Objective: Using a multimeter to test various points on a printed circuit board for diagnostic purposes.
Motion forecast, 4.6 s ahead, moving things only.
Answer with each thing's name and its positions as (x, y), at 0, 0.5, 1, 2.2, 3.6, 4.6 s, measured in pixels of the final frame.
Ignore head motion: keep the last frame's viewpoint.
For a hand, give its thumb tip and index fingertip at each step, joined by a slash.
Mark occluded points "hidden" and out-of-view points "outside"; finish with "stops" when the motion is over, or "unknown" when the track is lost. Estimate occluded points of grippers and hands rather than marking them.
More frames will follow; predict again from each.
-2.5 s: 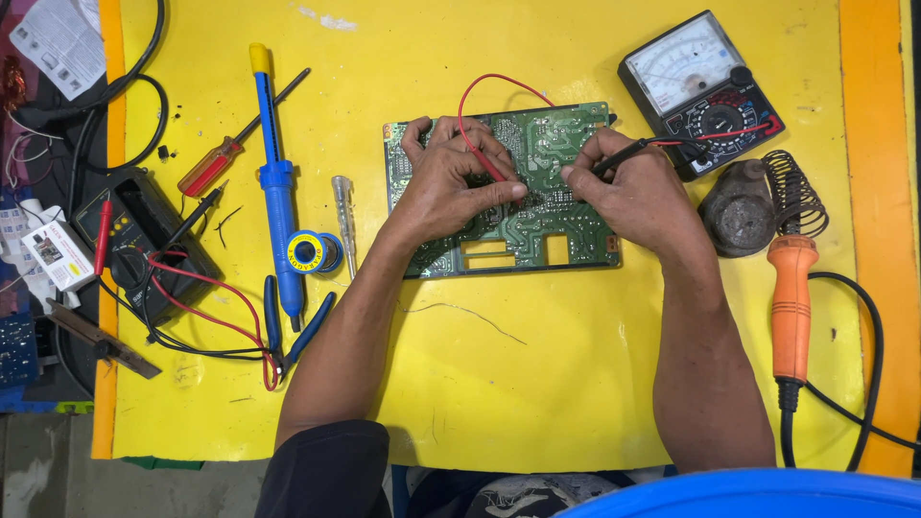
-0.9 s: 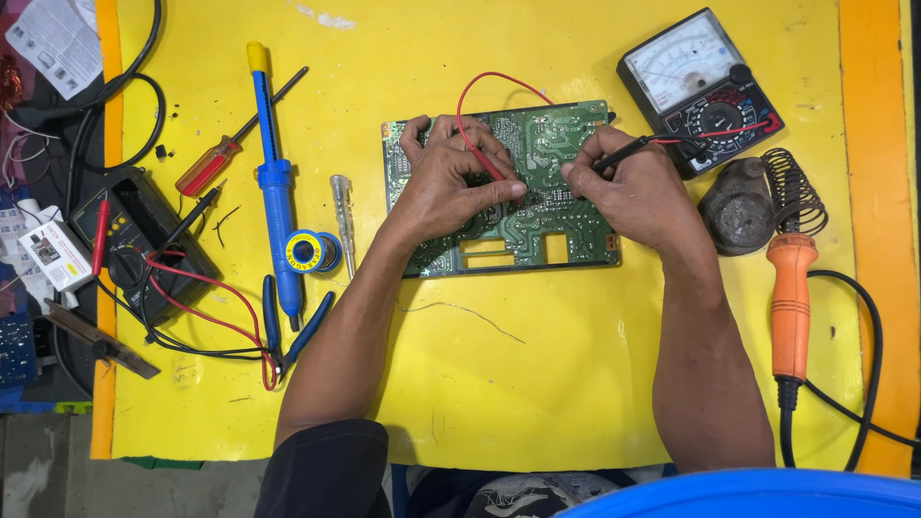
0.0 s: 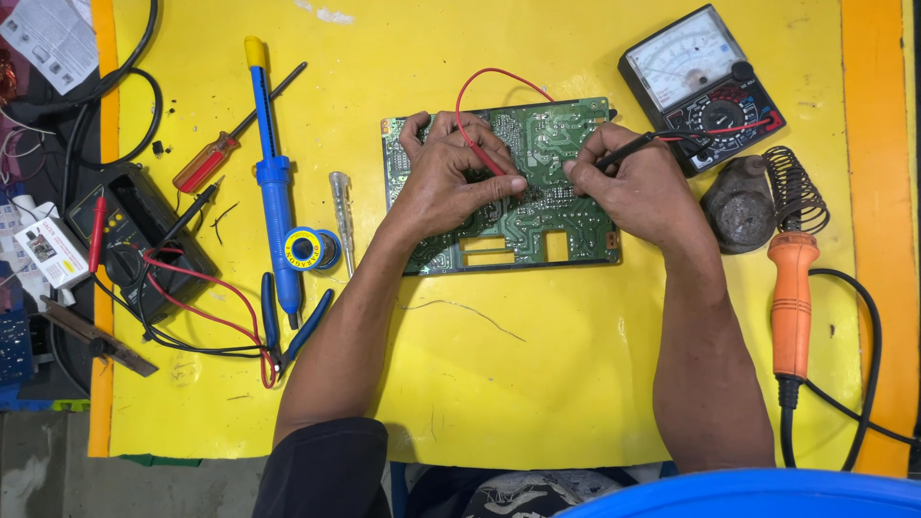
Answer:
black multimeter probe: (616, 154) (613, 158) (605, 167) stops
right hand: (574, 172)/(577, 177) (573, 182)/(577, 186) (565, 184)/(567, 189) (552, 184)/(565, 191) stops

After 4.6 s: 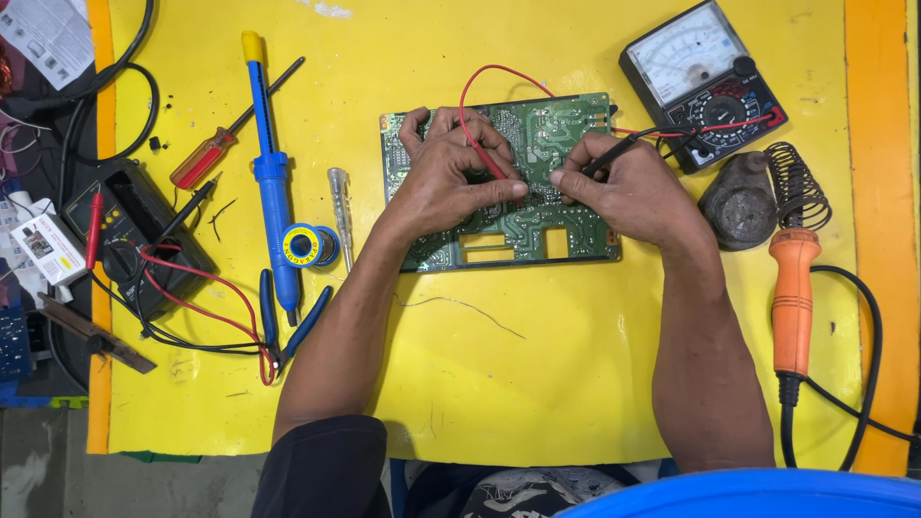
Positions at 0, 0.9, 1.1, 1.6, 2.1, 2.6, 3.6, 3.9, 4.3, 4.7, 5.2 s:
red multimeter probe: (492, 165) (493, 161) (487, 151) (493, 151) (439, 129) (451, 136) (445, 116) (444, 115) (448, 116) stops
black multimeter probe: (603, 160) (610, 153) (614, 147) (595, 161) (603, 155) (605, 155) (507, 207) (483, 230) (481, 232) (486, 225) (489, 226)
left hand: (531, 190)/(520, 182) (533, 182)/(520, 176) (530, 166)/(521, 165) (511, 149)/(520, 157) (445, 118)/(458, 129) (458, 129)/(471, 142) (426, 100)/(462, 107) (424, 96)/(461, 106) (427, 99)/(464, 107) (431, 98)/(468, 109) (435, 99)/(471, 110)
right hand: (552, 178)/(565, 187) (557, 162)/(565, 173) (561, 150)/(568, 161) (552, 152)/(556, 162) (556, 151)/(559, 157) (564, 146)/(564, 151) (480, 202)/(473, 204) (471, 212)/(457, 214) (471, 211)/(452, 209) (470, 212)/(457, 214) (469, 210)/(461, 222)

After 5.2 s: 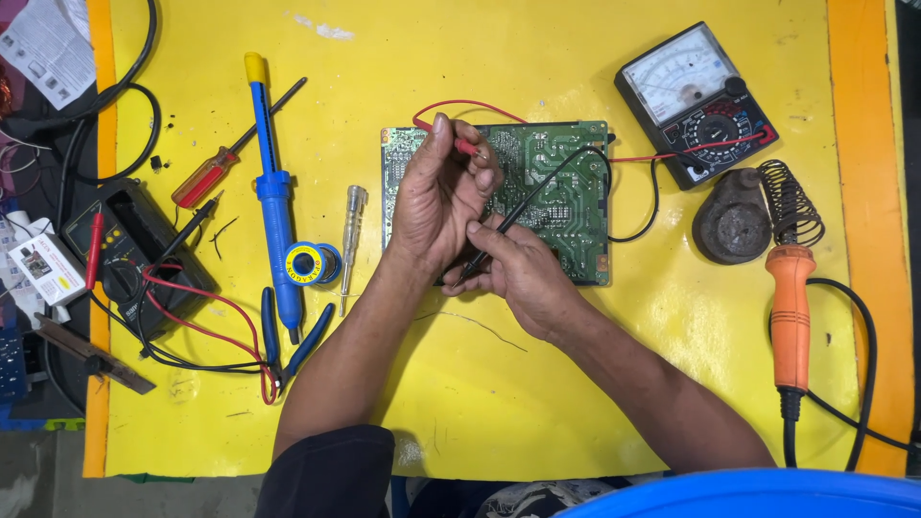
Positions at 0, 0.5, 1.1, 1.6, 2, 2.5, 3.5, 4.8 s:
red multimeter probe: (456, 141) (441, 136) (493, 172) stops
black multimeter probe: (491, 243) (514, 216) (593, 172) (592, 174) (594, 171) (589, 174) stops
left hand: (438, 122)/(473, 133) (425, 113)/(458, 125) (524, 189)/(518, 187) (525, 191)/(519, 188) (520, 178)/(518, 176) (521, 187)/(520, 182) (526, 193)/(523, 189) (523, 186)/(522, 184)
right hand: (470, 229)/(463, 239) (486, 209)/(469, 227) (559, 161)/(561, 194) (562, 183)/(562, 193) (563, 172)/(564, 188) (560, 175)/(561, 193) (559, 174)/(558, 194) (560, 167)/(560, 186)

